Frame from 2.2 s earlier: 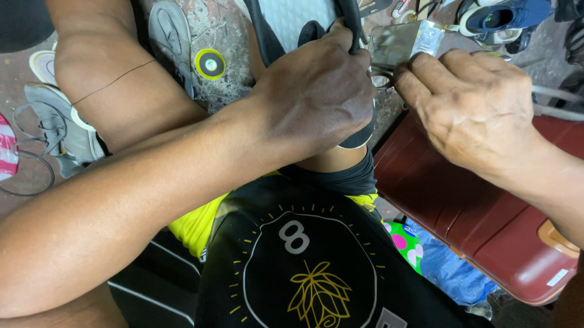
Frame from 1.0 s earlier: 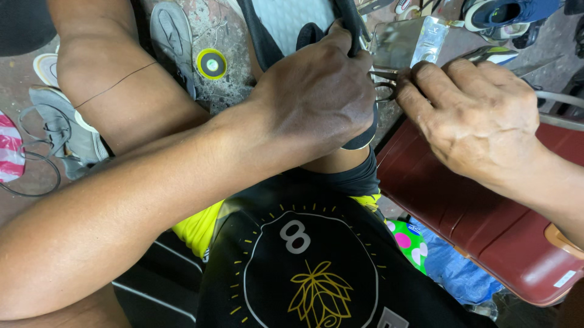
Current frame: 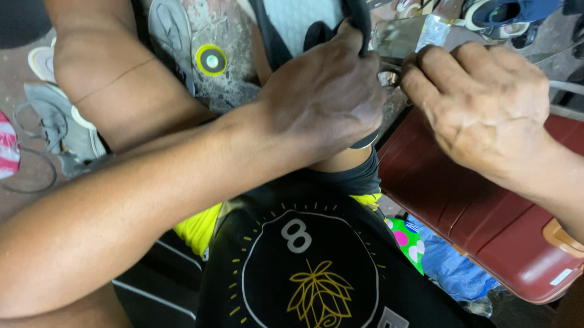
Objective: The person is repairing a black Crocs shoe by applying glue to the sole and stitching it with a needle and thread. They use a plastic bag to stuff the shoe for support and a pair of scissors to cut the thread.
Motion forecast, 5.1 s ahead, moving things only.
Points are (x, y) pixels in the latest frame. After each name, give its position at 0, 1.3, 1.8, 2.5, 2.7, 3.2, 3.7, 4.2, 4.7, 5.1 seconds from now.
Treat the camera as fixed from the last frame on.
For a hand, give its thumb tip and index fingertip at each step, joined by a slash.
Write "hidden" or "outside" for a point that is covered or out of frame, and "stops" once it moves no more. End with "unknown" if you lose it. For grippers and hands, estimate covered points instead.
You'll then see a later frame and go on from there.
black Crocs shoe with white sole: (318, 44) (326, 45) (324, 46) (330, 41) (330, 34) (344, 25) (347, 29) (330, 40) (321, 56) (297, 63)
long-handled metal pincers: (454, 84) (454, 93) (454, 83) (486, 74) (476, 89) (461, 100) (474, 81) (412, 76) (404, 79) (397, 79)
left hand: (355, 103)/(341, 99) (357, 102)/(342, 99) (346, 97)/(335, 96) (372, 115)/(365, 83) (397, 132)/(400, 72) (408, 94)/(404, 75) (401, 90)/(399, 79) (386, 67)/(381, 59) (275, 39)/(293, 51) (358, 114)/(348, 64)
right hand: (421, 94)/(413, 74) (424, 100)/(421, 88) (444, 121)/(444, 89) (454, 94)/(459, 85) (444, 105)/(461, 98) (434, 107)/(456, 102) (447, 91)/(465, 89) (368, 109)/(383, 66) (370, 113)/(379, 74) (363, 114)/(373, 76)

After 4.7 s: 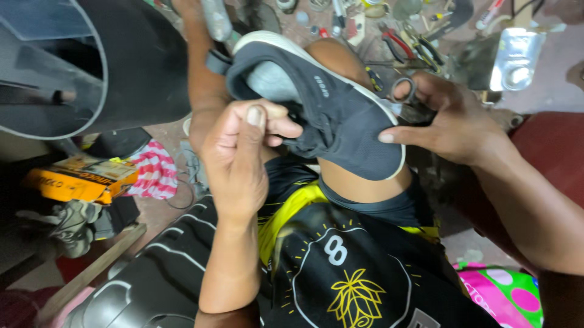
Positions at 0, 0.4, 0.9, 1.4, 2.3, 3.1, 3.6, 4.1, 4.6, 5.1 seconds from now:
black Crocs shoe with white sole: (315, 105) (313, 106) (310, 100) (310, 105) (315, 97) (325, 92) (327, 93) (317, 99) (322, 97) (325, 97)
long-handled metal pincers: (420, 102) (414, 102) (420, 98) (447, 99) (438, 88) (429, 91) (423, 102) (422, 103) (427, 102) (432, 106)
left hand: (254, 113)/(275, 114) (326, 155)/(305, 121) (330, 152)/(349, 111) (328, 141)/(345, 115) (331, 137)/(338, 121) (334, 134)/(320, 142) (342, 139)/(338, 130) (331, 134)/(315, 139) (333, 136)/(321, 133) (340, 135)/(330, 130)
right hand: (386, 140)/(395, 101) (381, 141)/(391, 103) (384, 127)/(395, 95) (417, 107)/(401, 95) (411, 106)/(386, 85) (400, 114)/(390, 100) (395, 117)/(390, 104) (394, 119)/(390, 107) (395, 122)/(390, 112) (398, 122)/(393, 110)

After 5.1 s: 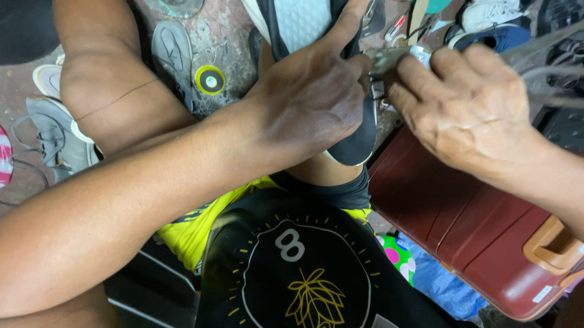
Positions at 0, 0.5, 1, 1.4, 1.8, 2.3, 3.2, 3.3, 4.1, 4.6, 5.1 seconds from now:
long-handled metal pincers: (443, 82) (442, 73) (442, 67) (450, 64) (447, 78) (447, 78) (442, 77) (441, 78) (443, 105) (440, 101) (450, 104)
right hand: (404, 95)/(399, 83) (406, 86)/(401, 73) (406, 81)/(401, 69) (414, 89)/(398, 65) (408, 93)/(400, 76) (408, 93)/(403, 79) (406, 94)/(402, 81) (409, 95)/(404, 81) (417, 115)/(404, 95) (422, 130)/(413, 106) (445, 120)/(420, 100)

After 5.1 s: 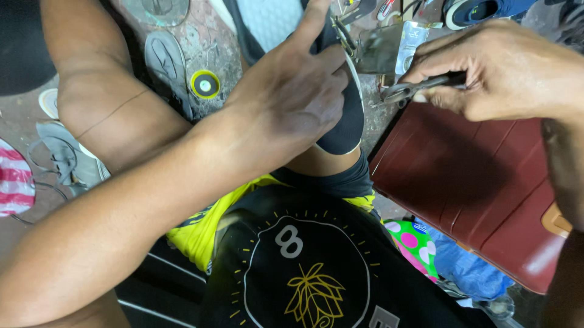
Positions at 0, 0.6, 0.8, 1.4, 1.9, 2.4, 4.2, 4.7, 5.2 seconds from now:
black Crocs shoe with white sole: (301, 55) (294, 51) (291, 50) (254, 66) (231, 126) (235, 107) (308, 68) (308, 68) hidden
long-handled metal pincers: (438, 82) (431, 89) (427, 87) (347, 93) (330, 113) (337, 117) hidden hidden hidden
left hand: (318, 106)/(304, 103) (368, 100)/(375, 81) (360, 89)/(371, 76) (261, 82)/(234, 89) (176, 96)/(179, 100) (247, 71)/(237, 75) unknown
right hand: (434, 99)/(405, 82) (424, 100)/(412, 79) (423, 99)/(410, 70) (339, 94)/(342, 95) (313, 99)/(322, 91) (305, 93)/(311, 87) (258, 82)/(260, 86) (418, 21)/(411, 29) outside

